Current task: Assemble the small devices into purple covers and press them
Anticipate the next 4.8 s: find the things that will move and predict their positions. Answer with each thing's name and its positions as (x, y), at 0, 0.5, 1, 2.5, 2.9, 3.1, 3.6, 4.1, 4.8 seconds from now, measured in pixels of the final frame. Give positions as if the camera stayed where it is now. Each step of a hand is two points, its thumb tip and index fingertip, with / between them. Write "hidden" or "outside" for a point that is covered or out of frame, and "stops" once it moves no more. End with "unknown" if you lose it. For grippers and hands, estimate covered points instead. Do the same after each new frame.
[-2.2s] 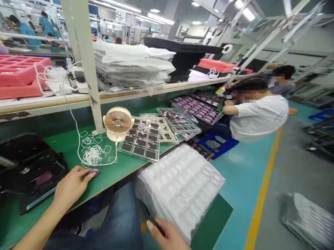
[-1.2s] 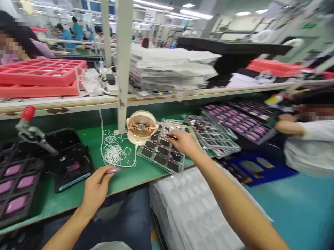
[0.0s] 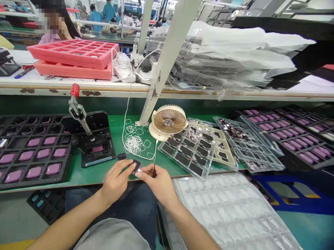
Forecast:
black tweezers: (154, 170) (150, 178) (145, 173) hidden (208, 124) (191, 167) (138, 189) (145, 176) (157, 171)
purple device with black screen: (136, 167) (136, 173) (135, 176) hidden hidden hidden hidden hidden hidden
left hand: (127, 170)/(137, 165) (128, 173)/(139, 171) (134, 175)/(140, 173) unknown

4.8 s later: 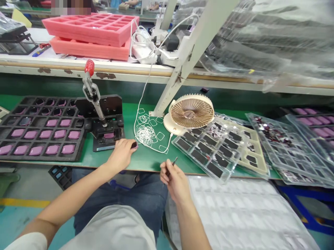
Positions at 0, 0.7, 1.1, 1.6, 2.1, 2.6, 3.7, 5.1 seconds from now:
black tweezers: (172, 166) (140, 166) (129, 171) (131, 168) (125, 169) (126, 169) (155, 168) (146, 201)
small device with yellow battery: (134, 145) (123, 162) (121, 162) (124, 164) (118, 161) (118, 166) (119, 170) (125, 177)
left hand: (134, 148)/(137, 144) (123, 165)/(125, 153) (115, 159)/(121, 153) (119, 164)/(122, 158) (113, 162)/(117, 155) (113, 163)/(117, 155) (122, 169)/(123, 163) (128, 175)/(132, 168)
right hand: (167, 160)/(161, 166) (127, 163)/(129, 164) (121, 167)/(122, 162) (121, 168)/(123, 169) (117, 167)/(118, 162) (117, 170)/(120, 161) (147, 166)/(146, 163) (132, 184)/(127, 181)

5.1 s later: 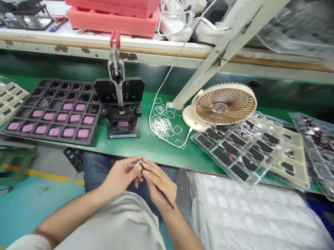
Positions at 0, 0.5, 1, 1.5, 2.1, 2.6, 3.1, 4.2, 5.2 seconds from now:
black tweezers: (163, 195) (189, 156) (199, 149) (255, 128) (262, 127) (286, 129) (264, 129) (160, 164) hidden
small device with yellow battery: (139, 167) (137, 160) (134, 161) (138, 163) (138, 168) (139, 168) (138, 170) (137, 163) (136, 169)
left hand: (145, 167)/(147, 159) (140, 158)/(142, 154) (139, 162)/(140, 156) (142, 165)/(141, 160) (140, 168)/(139, 164) (141, 169)/(141, 165) (143, 172)/(141, 167) (137, 164)/(139, 160) (135, 168)/(140, 168)
right hand: (147, 175)/(144, 172) (172, 144)/(171, 140) (202, 141)/(190, 140) (255, 133)/(256, 133) (254, 130)/(255, 132) (267, 130)/(262, 133) (259, 131)/(258, 133) (147, 162)/(145, 165) (141, 170)/(138, 171)

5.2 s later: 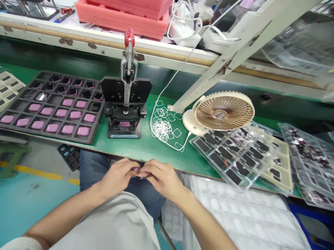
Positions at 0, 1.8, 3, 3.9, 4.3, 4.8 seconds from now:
black tweezers: hidden hidden (161, 178) (149, 187) (141, 182) (140, 177)
small device with yellow battery: (137, 170) (159, 180) (134, 158) (132, 164) (130, 157) (131, 163)
purple back cover: hidden hidden (146, 161) (132, 163) (130, 156) (131, 162)
left hand: (135, 169)/(141, 169) (166, 181)/(163, 177) (132, 152)/(138, 148) (132, 171)/(129, 155) (130, 161)/(128, 150) (129, 163)/(129, 156)

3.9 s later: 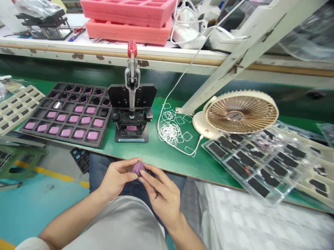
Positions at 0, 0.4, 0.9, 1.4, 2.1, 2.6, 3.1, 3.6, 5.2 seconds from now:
black tweezers: (157, 194) (148, 187) (147, 183) (153, 138) (137, 134) (54, 117) (39, 108) (189, 78) hidden
small device with yellow battery: (138, 169) (136, 162) (138, 168) (127, 136) (107, 159) (94, 167) (94, 174) hidden hidden
purple back cover: (139, 167) (136, 160) (138, 167) (127, 136) (107, 158) (94, 167) (94, 174) hidden hidden
assembled purple device: (131, 128) (131, 128) (131, 128) (131, 128) (131, 126) (56, 115) (53, 113) (50, 112) (50, 112)
left hand: (139, 176)/(136, 160) (137, 165)/(135, 154) (135, 168)/(135, 160) (128, 135)/(128, 132) (103, 156)/(110, 152) (88, 166)/(98, 160) (89, 172)/(99, 167) (129, 129)/(133, 127) (63, 115)/(66, 113)
right hand: (144, 178)/(140, 172) (142, 172)/(140, 164) (138, 174)/(139, 178) (145, 137)/(143, 138) (135, 130)/(135, 128) (56, 121)/(59, 118) (38, 110)/(48, 115) (169, 63)/(167, 82) unknown

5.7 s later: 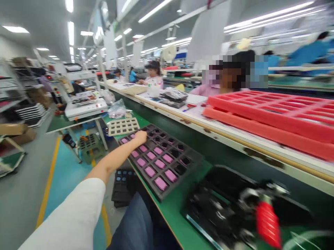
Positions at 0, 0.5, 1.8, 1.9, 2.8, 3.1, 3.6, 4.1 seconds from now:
small device with yellow battery: (154, 165) (176, 211) outside outside outside outside outside outside
left hand: (151, 135)/(147, 132) (176, 209)/(177, 207) outside outside outside outside outside outside

